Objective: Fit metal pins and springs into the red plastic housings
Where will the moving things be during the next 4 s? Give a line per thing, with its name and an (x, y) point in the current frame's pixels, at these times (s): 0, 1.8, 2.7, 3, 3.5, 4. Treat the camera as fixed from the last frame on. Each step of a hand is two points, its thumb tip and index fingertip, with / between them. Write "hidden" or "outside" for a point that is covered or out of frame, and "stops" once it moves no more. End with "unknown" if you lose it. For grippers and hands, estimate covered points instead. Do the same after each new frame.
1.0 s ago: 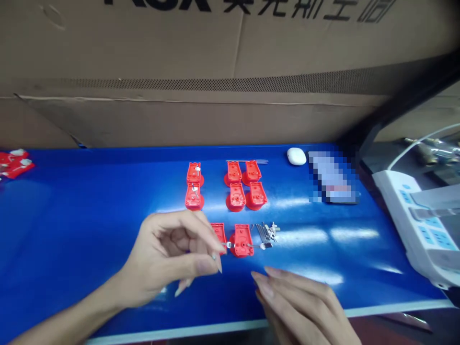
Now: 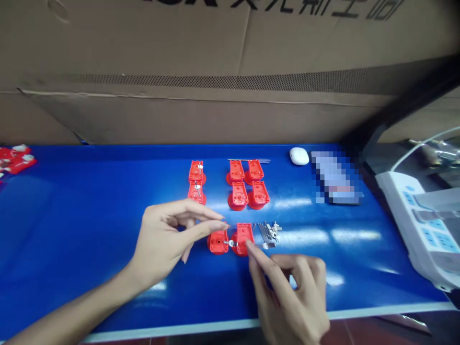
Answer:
red plastic housing: (218, 241) (218, 241) (218, 237) (218, 236) (215, 230) (207, 240)
red plastic housing: (244, 239) (244, 239) (244, 237) (243, 236) (241, 238) (234, 234)
left hand: (226, 222)/(220, 220) (226, 244)/(226, 245) unknown
right hand: (260, 253)/(250, 242) (252, 264)/(249, 243) (248, 262)/(245, 248) (256, 262)/(245, 243) (258, 268)/(245, 251) (251, 251)/(239, 247)

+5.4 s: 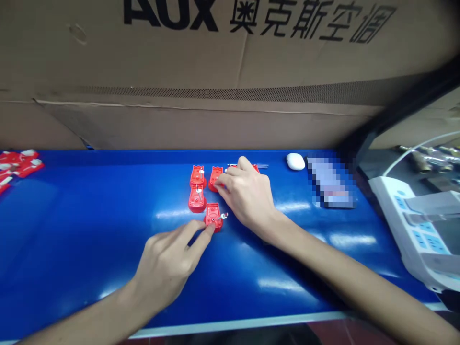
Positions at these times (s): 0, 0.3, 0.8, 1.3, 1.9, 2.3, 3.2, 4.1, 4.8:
red plastic housing: (213, 217) (214, 207) (216, 202) stops
left hand: (199, 236)/(214, 228) (201, 224)/(214, 217) (204, 217)/(215, 213) (205, 218)/(216, 210) (205, 217)/(215, 210) (204, 218)/(215, 211) (203, 216)/(216, 209) (203, 217)/(216, 210) (207, 217)/(217, 208)
right hand: (220, 181)/(224, 191) (220, 178)/(224, 189) (243, 177)/(241, 180) (242, 194)/(234, 187) (228, 187)/(219, 183) (228, 189)/(219, 187) (225, 181)/(225, 185) (238, 183)/(236, 184) (246, 213)/(244, 212)

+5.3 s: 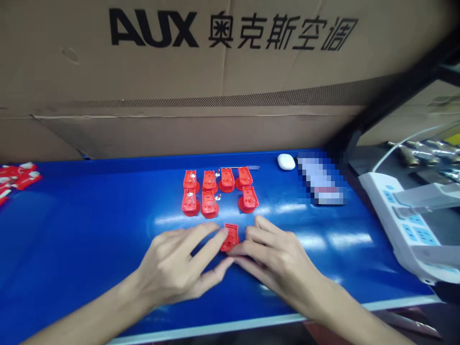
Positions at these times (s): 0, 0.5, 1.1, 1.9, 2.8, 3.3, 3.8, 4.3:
red plastic housing: (230, 238) (230, 241) (221, 241) (214, 246) stops
red plastic housing: (226, 179) (226, 180) (245, 200) (238, 243) stops
left hand: (221, 252)/(225, 233) (228, 251)/(238, 226) (222, 251)/(225, 222) (218, 257)/(220, 234) (221, 258)/(223, 231) (222, 260)/(223, 232) (222, 260)/(223, 229) (230, 273)/(233, 252)
right hand: (236, 255)/(231, 253) (230, 184)/(231, 182) (249, 209)/(249, 203) (260, 247)/(255, 229) (273, 238)/(264, 229) (260, 242)/(253, 228) (260, 242)/(253, 229) (241, 273)/(236, 245)

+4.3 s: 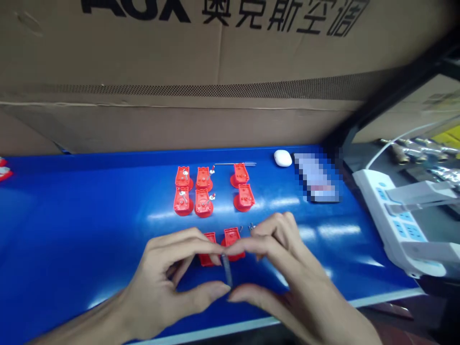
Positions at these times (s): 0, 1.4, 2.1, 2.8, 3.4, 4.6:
small metal spring: (227, 269) (248, 233) (239, 245) (237, 246) stops
left hand: (225, 279)/(228, 257) (201, 227)/(214, 221) (230, 268)/(226, 225) (231, 261)/(228, 231) stops
right hand: (237, 280)/(232, 250) (251, 237)/(251, 225) (249, 252)/(246, 248) (248, 251)/(241, 246) (241, 248)/(252, 262) (246, 252)/(244, 257)

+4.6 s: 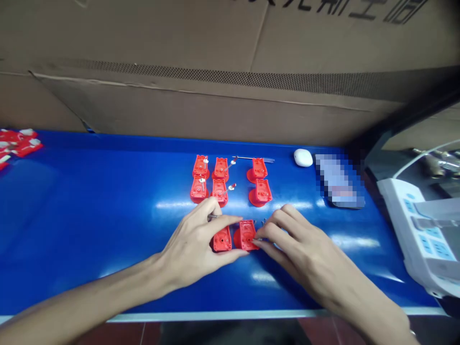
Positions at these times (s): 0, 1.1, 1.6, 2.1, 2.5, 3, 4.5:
red plastic housing: (222, 239) (222, 239) (222, 239) (221, 236) (227, 238) (224, 238) (231, 233)
small metal spring: hidden hidden hidden hidden (250, 253) (240, 250) (244, 237)
left hand: (245, 250)/(243, 221) (234, 260)/(246, 208) (223, 283)/(249, 223) (226, 244)/(226, 224) (224, 239)/(243, 221) (226, 240)/(247, 227) (242, 254)/(240, 228)
right hand: (262, 243)/(259, 248) (263, 259)/(255, 237) (239, 265)/(223, 250) unknown

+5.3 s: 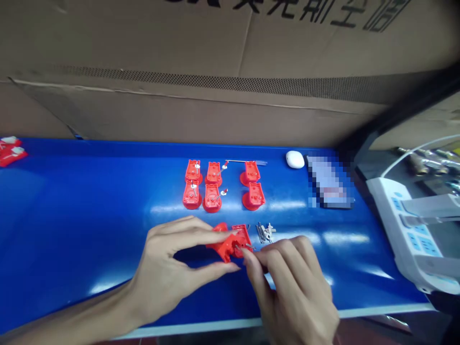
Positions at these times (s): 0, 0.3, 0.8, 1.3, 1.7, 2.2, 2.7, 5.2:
small metal spring: (239, 248) (240, 248) (241, 251) (242, 253) (243, 255) (230, 248) stops
small metal pin: hidden hidden hidden hidden hidden hidden (270, 229) (237, 276)
left hand: (236, 267)/(234, 241) (235, 265)/(235, 240) (230, 257)/(239, 226) (236, 267)/(238, 235) (234, 264)/(231, 228) (222, 251)/(222, 230) (221, 253)/(220, 233) (232, 281)/(245, 277)
right hand: (248, 251)/(253, 275) (249, 248)/(256, 282) (244, 249)/(253, 283) (243, 256)/(253, 279) (296, 238)/(292, 252) (286, 234)/(280, 227) (280, 230)/(268, 228) unknown

